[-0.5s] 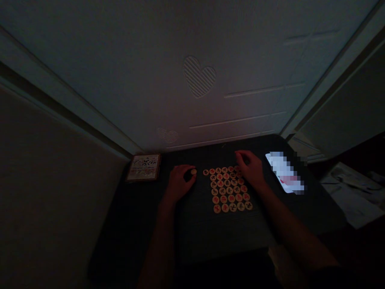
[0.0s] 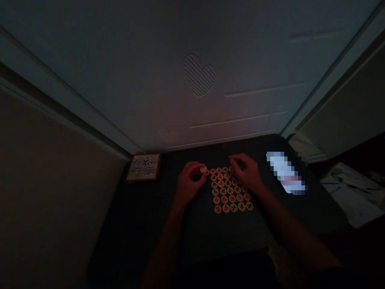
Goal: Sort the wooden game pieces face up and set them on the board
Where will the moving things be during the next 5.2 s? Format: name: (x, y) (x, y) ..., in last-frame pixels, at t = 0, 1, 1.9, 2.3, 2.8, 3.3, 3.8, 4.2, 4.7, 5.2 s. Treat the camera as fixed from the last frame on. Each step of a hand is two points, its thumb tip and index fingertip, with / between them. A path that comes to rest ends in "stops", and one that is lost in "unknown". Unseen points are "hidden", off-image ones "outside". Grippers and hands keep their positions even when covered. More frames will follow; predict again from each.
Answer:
round wooden chess piece: (203, 169) (221, 170) (217, 171) (218, 170) (215, 171) (210, 176) (206, 181) stops
left hand: (206, 174)/(205, 167) (214, 173)/(215, 172) (219, 177)/(219, 170) (216, 175)/(213, 173) (217, 175)/(215, 171) (205, 175)/(205, 172) (205, 178)/(205, 176) (205, 183)/(205, 178) (206, 183)/(206, 177) (200, 173)/(201, 173)
right hand: (232, 162)/(229, 159) (220, 174)/(216, 170) (220, 172)/(220, 171) (220, 172)/(222, 174) (220, 173)/(218, 173) (232, 160)/(231, 160) (235, 157)/(234, 158) (241, 153)/(240, 155) (241, 152)/(240, 155) (245, 151)/(240, 154)

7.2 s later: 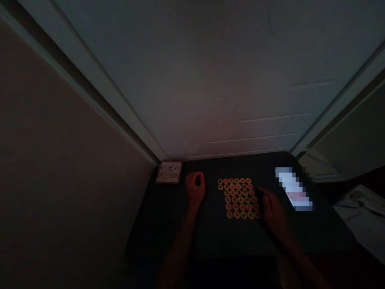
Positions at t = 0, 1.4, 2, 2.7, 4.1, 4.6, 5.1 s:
printed cardboard box lid: (169, 173) (204, 209) (185, 170) (209, 165) (224, 167) stops
left hand: (202, 176)/(201, 174) (212, 223)/(192, 195) (173, 173)/(189, 162) (203, 165)/(200, 163) (205, 232)/(199, 205) (209, 237)/(201, 203) (206, 240)/(199, 204)

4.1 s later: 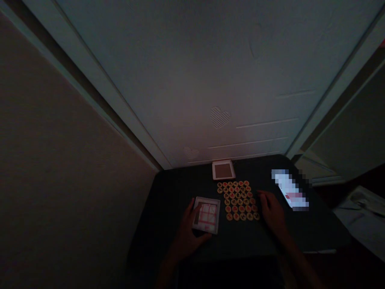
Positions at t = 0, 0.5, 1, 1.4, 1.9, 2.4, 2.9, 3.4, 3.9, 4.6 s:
left hand: (206, 235)/(200, 207) (211, 240)/(202, 206) (208, 242)/(200, 206) (203, 227)/(197, 205) (197, 220)/(196, 206) (202, 227)/(207, 216) (202, 226)/(204, 211) (201, 223)/(199, 207) (200, 223)/(200, 207) (196, 210)/(198, 200)
right hand: (263, 197)/(258, 192) (263, 197)/(259, 192) (262, 197)/(259, 193) (263, 201)/(260, 195) (225, 239)/(220, 231) (226, 238)/(219, 236) (225, 239)/(218, 233) (258, 220)/(256, 211) (258, 222)/(257, 216) (260, 219)/(259, 213)

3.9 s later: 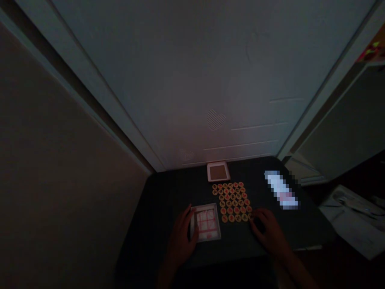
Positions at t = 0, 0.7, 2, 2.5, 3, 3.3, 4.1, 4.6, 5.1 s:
round wooden chess piece: (237, 189) (237, 189) hidden hidden hidden (239, 189) (209, 202) (207, 225) (210, 228)
left hand: (195, 227)/(195, 210) (191, 214)/(194, 203) (236, 192)/(237, 192) (239, 189)/(236, 190) (241, 190)/(237, 190) (241, 190)/(238, 188) (209, 206)/(208, 201) (207, 233)/(208, 228) (194, 213)/(195, 204)
right hand: (253, 223)/(252, 217) (255, 220)/(253, 214) (258, 216)/(255, 213) (258, 216)/(255, 213) (258, 215)/(255, 213) (259, 215)/(256, 212) (250, 223)/(251, 208) (252, 221)/(253, 208) (255, 219)/(255, 208)

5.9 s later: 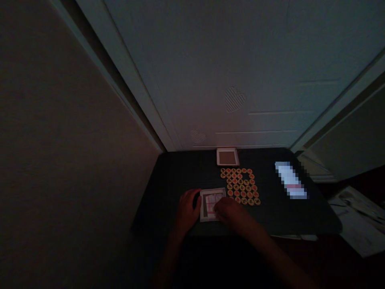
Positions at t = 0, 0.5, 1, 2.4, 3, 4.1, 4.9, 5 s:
round wooden chess piece: (215, 209) (208, 199) (203, 195) (203, 194) (203, 194) hidden (203, 195) (203, 195)
right hand: (218, 212)/(215, 213) (210, 203)/(207, 201) (204, 199)/(203, 198) (206, 199)/(204, 198) (206, 199)/(204, 198) (209, 200)/(204, 199) (253, 197)/(250, 192) (261, 195)/(259, 190)

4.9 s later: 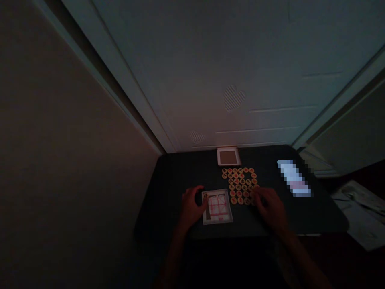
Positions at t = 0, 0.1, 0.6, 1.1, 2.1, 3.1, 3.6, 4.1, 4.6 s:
right hand: (257, 197)/(253, 192) (264, 194)/(262, 190) (270, 192)/(268, 188) (267, 201)/(265, 196) (262, 208)/(262, 202) (264, 207)/(264, 201) (266, 205)/(264, 197) (266, 204)/(265, 196) (262, 203)/(260, 199)

